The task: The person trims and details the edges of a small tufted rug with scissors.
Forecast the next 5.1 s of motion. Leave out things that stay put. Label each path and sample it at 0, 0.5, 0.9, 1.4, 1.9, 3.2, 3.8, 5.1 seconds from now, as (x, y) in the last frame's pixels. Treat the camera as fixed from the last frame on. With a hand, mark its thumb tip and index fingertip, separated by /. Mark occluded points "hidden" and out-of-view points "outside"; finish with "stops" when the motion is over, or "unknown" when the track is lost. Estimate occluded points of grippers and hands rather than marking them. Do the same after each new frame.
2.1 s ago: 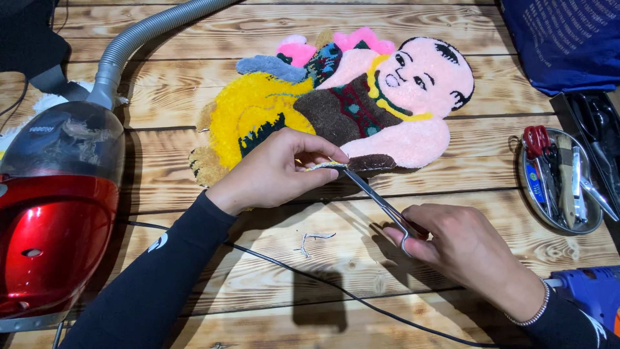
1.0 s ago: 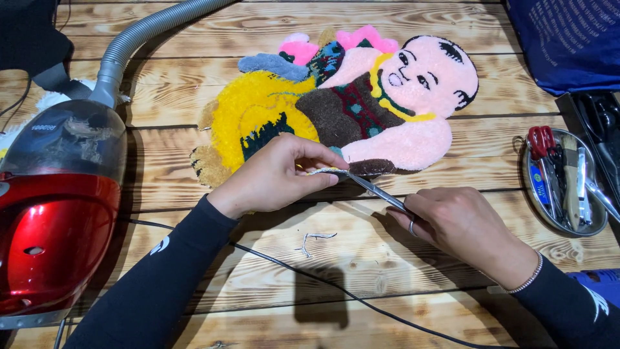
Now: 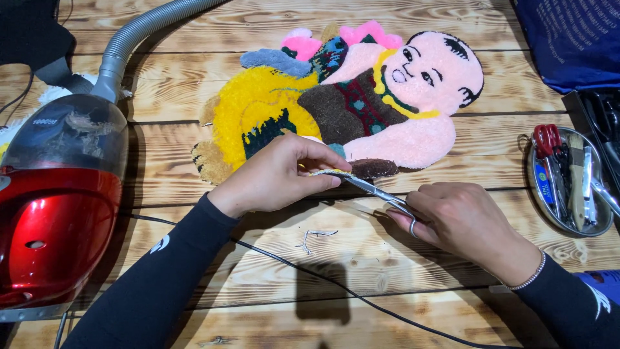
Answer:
left hand: (337, 185)/(346, 170) (337, 185)/(344, 170) (337, 187)/(347, 172) (337, 192)/(349, 177) (338, 193)/(348, 175) (333, 196)/(339, 182) (334, 196)/(340, 183) (334, 202)/(342, 187)
right hand: (397, 221)/(418, 213) (395, 216)/(415, 211) (417, 216)/(427, 206) (407, 226)/(426, 212) (409, 223)/(430, 210) (412, 224)/(433, 211) (411, 228)/(431, 213) (435, 231)/(429, 215)

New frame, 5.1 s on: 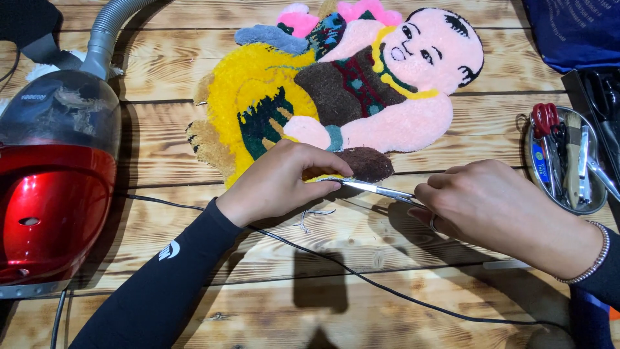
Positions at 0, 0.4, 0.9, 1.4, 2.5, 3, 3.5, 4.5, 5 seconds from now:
long silver scissors: (388, 193) (387, 192) (384, 194) (383, 200) (373, 197) (375, 199) (386, 175) (338, 141) (395, 137)
left hand: (338, 189)/(346, 174) (336, 186)/(340, 174) (335, 181)/(334, 172) (336, 179)/(335, 170) (334, 175)/(332, 165) (336, 178)/(335, 170) (335, 181)/(332, 169) (336, 177)/(325, 156) (335, 168)/(342, 135)
right hand: (439, 218)/(433, 203) (428, 215)/(427, 202) (400, 226)/(427, 213) (394, 243)/(419, 228) (377, 226)/(399, 222) (373, 238)/(415, 224) (383, 221)/(419, 216) (350, 177)/(352, 166) (396, 182)/(436, 168)

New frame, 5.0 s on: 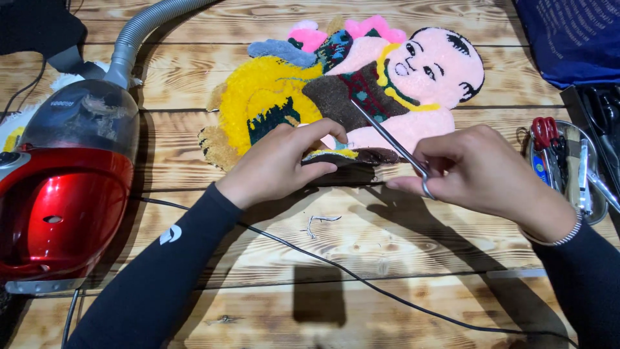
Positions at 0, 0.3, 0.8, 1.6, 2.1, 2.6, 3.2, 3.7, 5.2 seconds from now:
long silver scissors: (392, 142) (421, 188) (404, 202) (400, 202) (400, 203) (400, 198) (356, 144) (348, 135) (387, 113)
left hand: (334, 170)/(341, 139) (332, 164)/(343, 137) (328, 197)/(331, 170) (323, 203)/(331, 173) (323, 200)/(328, 172) (329, 185)/(333, 162) (338, 173)/(341, 144) (336, 174)/(337, 143) (335, 182)/(360, 165)
right hand: (393, 185)/(432, 171) (428, 229)/(474, 202) (433, 235)/(453, 233) (425, 238)/(447, 231) (429, 240)/(457, 223) (429, 240)/(445, 236) (357, 180)/(356, 163) (352, 173)/(358, 165) (372, 150)/(374, 153)

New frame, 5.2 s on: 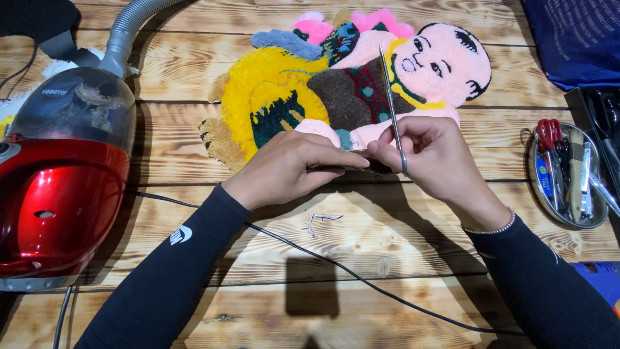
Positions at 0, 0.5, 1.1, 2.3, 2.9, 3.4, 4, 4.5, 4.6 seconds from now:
long silver scissors: (392, 111) (367, 125) (378, 141) (377, 175) (374, 168) (376, 172) (379, 171) stops
left hand: (338, 179)/(364, 163) (341, 173)/(353, 156) (342, 173)/(347, 159) (347, 154)/(350, 146) (340, 149)/(343, 143) (340, 150)/(345, 144) (341, 157)/(349, 143) (340, 161)/(347, 148) (340, 162)/(347, 150)
right hand: (376, 148)/(378, 151) (366, 167)/(366, 161) (375, 177)/(381, 169) (383, 207)/(410, 207) (388, 195)/(402, 196) (376, 209)/(408, 204) (387, 200)/(413, 194) (394, 196)/(419, 191) (395, 198)/(418, 191)

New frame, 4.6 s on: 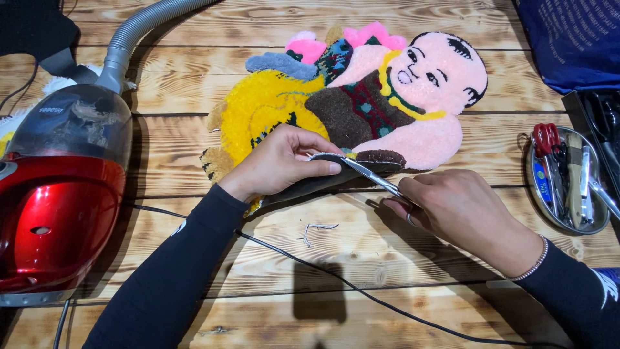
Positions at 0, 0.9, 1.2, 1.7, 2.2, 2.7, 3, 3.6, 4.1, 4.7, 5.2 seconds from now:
long silver scissors: (379, 180) (379, 181) (389, 188) (391, 193) (390, 192) (390, 192) (394, 194) (390, 193) (399, 190) (392, 195) (396, 195)
right hand: (391, 207)/(415, 199) (390, 208)/(414, 198) (395, 226)/(419, 206) (396, 233)/(431, 216) (400, 233)/(441, 217) (399, 231)/(435, 214) (400, 238)/(444, 220) (399, 237)/(437, 217) (396, 237)/(438, 220) (395, 236)/(431, 219) (397, 238)/(433, 221)

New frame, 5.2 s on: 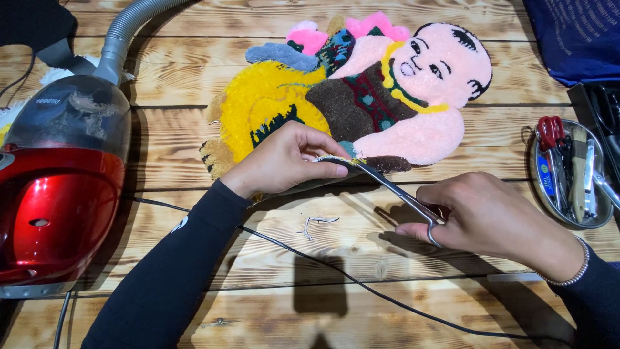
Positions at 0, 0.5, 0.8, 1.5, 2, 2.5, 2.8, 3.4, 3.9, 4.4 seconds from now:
long silver scissors: (398, 191) (390, 189) (392, 188) (391, 185) (391, 185) (392, 188) stops
right hand: (400, 234)/(435, 218) (398, 231)/(429, 212) (403, 229)/(434, 211) (403, 223)/(431, 202) (405, 221)/(434, 200) (407, 229)/(427, 203) (406, 227)/(426, 202) (408, 231)/(434, 206) (398, 226)/(426, 202) (395, 228)/(426, 208)

